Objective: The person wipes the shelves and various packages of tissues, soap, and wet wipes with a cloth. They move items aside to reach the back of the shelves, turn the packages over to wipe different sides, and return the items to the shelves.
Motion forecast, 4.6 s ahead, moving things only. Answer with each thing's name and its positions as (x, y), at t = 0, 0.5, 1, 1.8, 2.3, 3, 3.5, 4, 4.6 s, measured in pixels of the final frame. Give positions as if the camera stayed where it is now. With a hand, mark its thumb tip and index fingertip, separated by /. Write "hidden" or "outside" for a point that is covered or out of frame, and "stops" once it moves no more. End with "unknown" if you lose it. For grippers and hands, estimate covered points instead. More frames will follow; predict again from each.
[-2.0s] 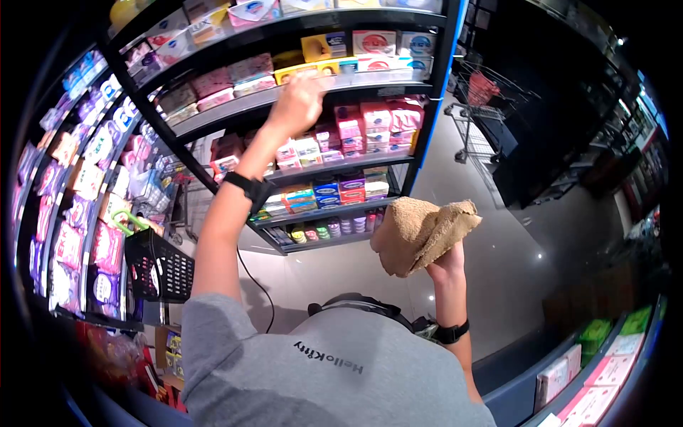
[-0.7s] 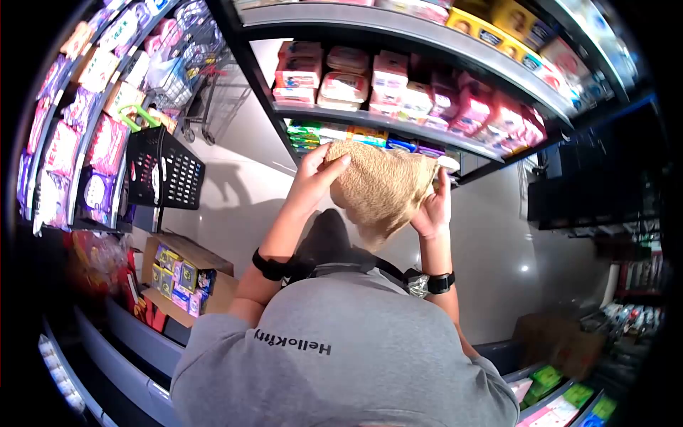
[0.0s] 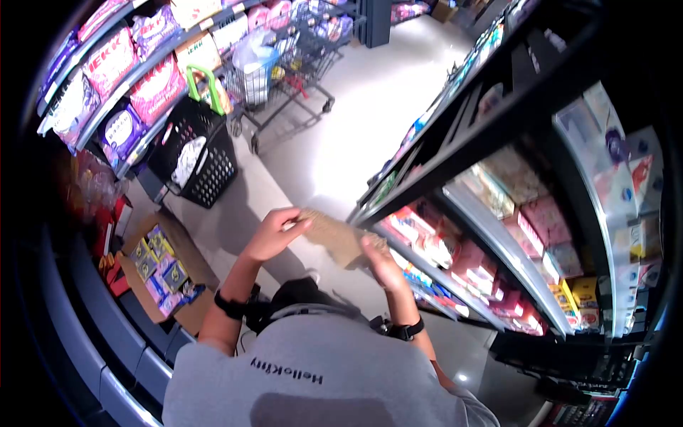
tan cleaning cloth: (335, 236) (281, 190) (347, 121) (359, 66) (396, 41) (445, 74) (464, 68) (492, 32) (493, 34)
left hand: (311, 221)/(310, 224) (257, 187)/(260, 189) (328, 102)/(331, 105) (349, 53)/(364, 50) (391, 29)/(402, 32) (474, 36)/(485, 34) (493, 33)/(500, 31) (496, 37)/(502, 36) (493, 37)/(500, 37)
right hand: (364, 236)/(351, 233) (297, 175)/(289, 175) (364, 136)/(365, 133) (378, 74)/(376, 75) (390, 44)/(397, 48) (451, 76)/(459, 75) (468, 68)/(469, 71) (488, 31)/(493, 33) (494, 34)/(502, 35)

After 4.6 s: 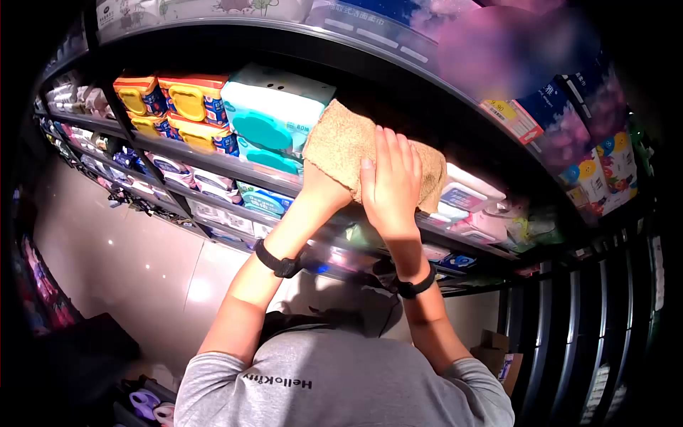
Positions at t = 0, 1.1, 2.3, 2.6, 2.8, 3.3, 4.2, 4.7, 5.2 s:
tan cleaning cloth: (366, 155) (386, 154) (315, 148) (313, 151) (284, 178) (206, 102) (184, 117) (184, 97) (174, 95)
left hand: (371, 159)/(369, 133) (364, 151)/(364, 130) (261, 125)/(263, 91) (257, 108)/(262, 89) (252, 106)/(260, 88) (178, 91)/(184, 71) (164, 88)/(161, 80) (158, 93)/(161, 80) (153, 95)/(157, 72)
right hand: (369, 153)/(381, 126) (376, 148)/(385, 128) (281, 146)/(278, 114) (285, 156)/(282, 124) (269, 182)/(260, 153) (207, 111)/(198, 92) (182, 126)/(173, 116) (167, 71)/(177, 69) (162, 77)/(173, 75)

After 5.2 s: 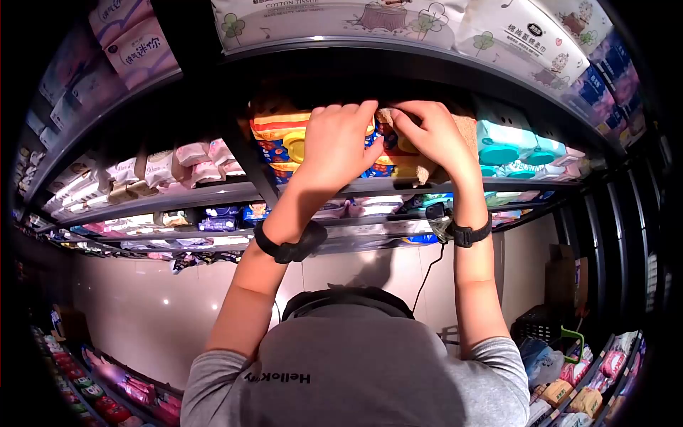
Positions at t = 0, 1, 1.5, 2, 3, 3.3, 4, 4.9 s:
tan cleaning cloth: (448, 139) (434, 144) (359, 145) (346, 137) (315, 144) (283, 159) (332, 147) (314, 178)
left hand: (379, 136)/(373, 104) (373, 134)/(371, 110) (311, 147)/(296, 119) (313, 144)/(303, 123) (270, 141)/(242, 111) (271, 143)/(246, 111) (272, 138)/(242, 111) (267, 138)/(237, 115)
right hand: (395, 111)/(394, 107) (395, 121)/(398, 109) (320, 123)/(315, 111) (308, 110)/(320, 113) (310, 127)/(311, 108) (265, 131)/(260, 113) (328, 123)/(335, 110) (323, 180)/(311, 154)

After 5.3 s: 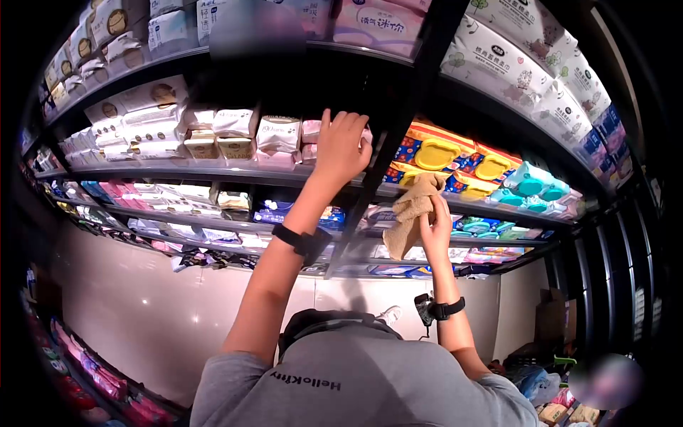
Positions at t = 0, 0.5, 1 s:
tan cleaning cloth: (413, 211) (424, 256) (416, 229)
small pink and white floral tissue pack: (361, 136) (359, 131) (363, 219)
left hand: (363, 140)/(366, 121) (362, 146)/(357, 117) (375, 241)/(360, 186)
right hand: (424, 213)/(429, 194) (451, 235)/(435, 219) (437, 217)/(423, 199)

